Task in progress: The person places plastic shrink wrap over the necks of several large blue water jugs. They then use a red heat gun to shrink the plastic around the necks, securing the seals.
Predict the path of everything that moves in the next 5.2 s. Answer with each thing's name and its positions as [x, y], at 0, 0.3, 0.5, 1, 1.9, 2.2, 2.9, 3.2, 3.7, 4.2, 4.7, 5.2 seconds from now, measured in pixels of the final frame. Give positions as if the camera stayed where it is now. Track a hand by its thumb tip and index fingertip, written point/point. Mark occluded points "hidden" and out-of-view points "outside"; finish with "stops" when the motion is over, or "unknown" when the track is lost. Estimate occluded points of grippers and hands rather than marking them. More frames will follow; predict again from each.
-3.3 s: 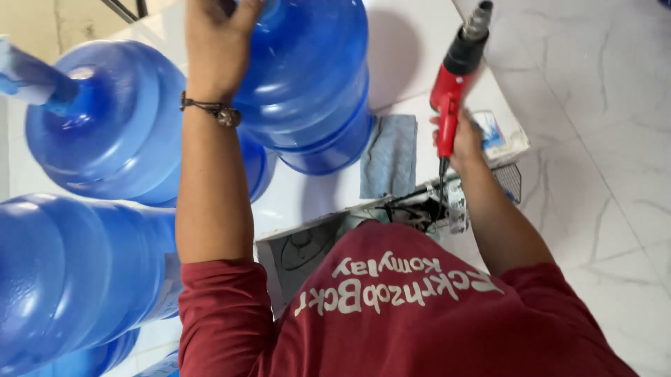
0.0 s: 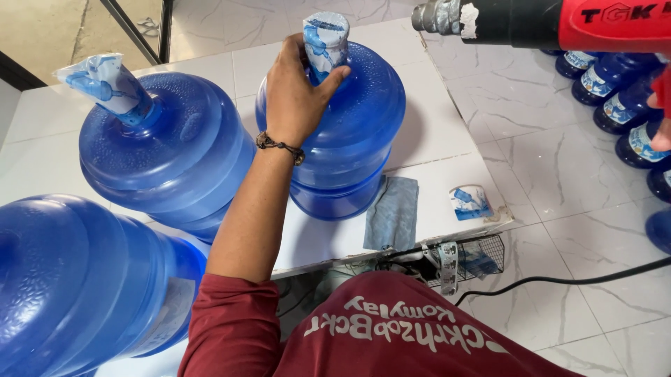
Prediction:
red heat gun: hidden hidden [595, 56] [597, 70] [601, 72] [602, 72] [633, 49] [617, 67] [632, 47] [622, 70] [576, 82] [616, 47]
large blue water jug with neck seal: [333, 126] [334, 126] [333, 126] [337, 128] [358, 106] [367, 105] [369, 107] [379, 102] [379, 111] [369, 111] [349, 121] [379, 94]
left hand: [346, 69]/[313, 48] [347, 74]/[315, 44] [348, 77]/[314, 51] [353, 105]/[297, 39] [394, 156]/[356, 101] [412, 147]/[374, 102] [396, 161]/[365, 107] [432, 135]/[398, 94] [379, 116]/[351, 71] [376, 114]/[344, 76] [396, 163]/[360, 118] [460, 115]/[455, 87]

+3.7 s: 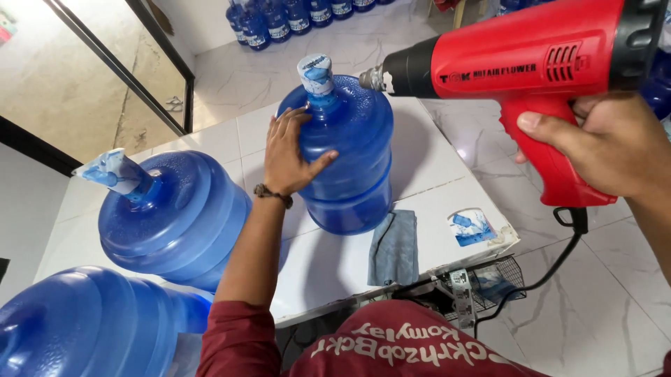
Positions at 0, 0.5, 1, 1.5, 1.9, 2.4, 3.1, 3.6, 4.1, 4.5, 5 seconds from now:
red heat gun: [521, 68] [515, 89] [506, 100] [525, 66] [535, 58] [522, 109] [523, 70] [486, 52] [534, 78] [506, 40] [514, 46]
large blue water jug with neck seal: [339, 149] [329, 150] [312, 161] [339, 134] [336, 141] [322, 158] [330, 129] [331, 131] [322, 131] [312, 140] [324, 132]
left hand: [337, 153]/[310, 119] [333, 152]/[305, 124] [360, 193]/[321, 158] [415, 142]/[403, 119] [359, 151]/[335, 120] [363, 194]/[319, 147] [386, 137]/[370, 109] [307, 112]/[296, 93] [307, 122]/[288, 101] [340, 173]/[290, 134] [375, 150]/[322, 125]
right hand: [524, 119]/[518, 127] [526, 136]/[516, 129] [536, 147]/[517, 132] [538, 126]/[523, 118] [545, 111]/[535, 108] [532, 159]/[520, 159] [519, 122]/[510, 126] [488, 82]/[492, 92] [509, 57]/[505, 55] [527, 89]/[513, 86] [521, 82]/[511, 93]

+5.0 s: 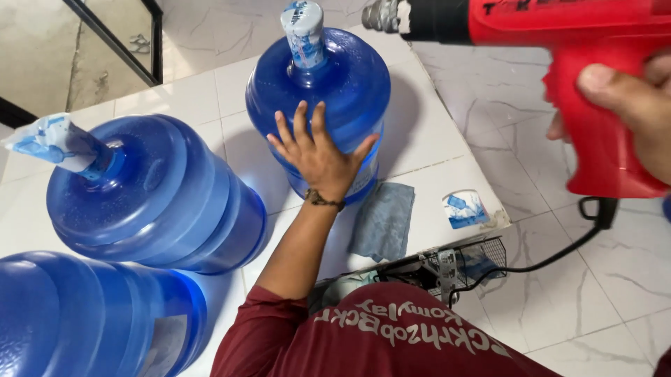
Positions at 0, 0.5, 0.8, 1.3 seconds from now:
red heat gun: [577, 23] [545, 45] [525, 81] [516, 69]
large blue water jug with neck seal: [321, 110] [326, 109] [320, 114] [297, 123]
left hand: [379, 134]/[319, 102] [319, 117]/[290, 78] [326, 126]/[288, 88] [336, 159]/[286, 117]
right hand: [579, 74]/[557, 83] [540, 96]/[528, 109] [527, 133]/[514, 131] [524, 125]/[512, 115]

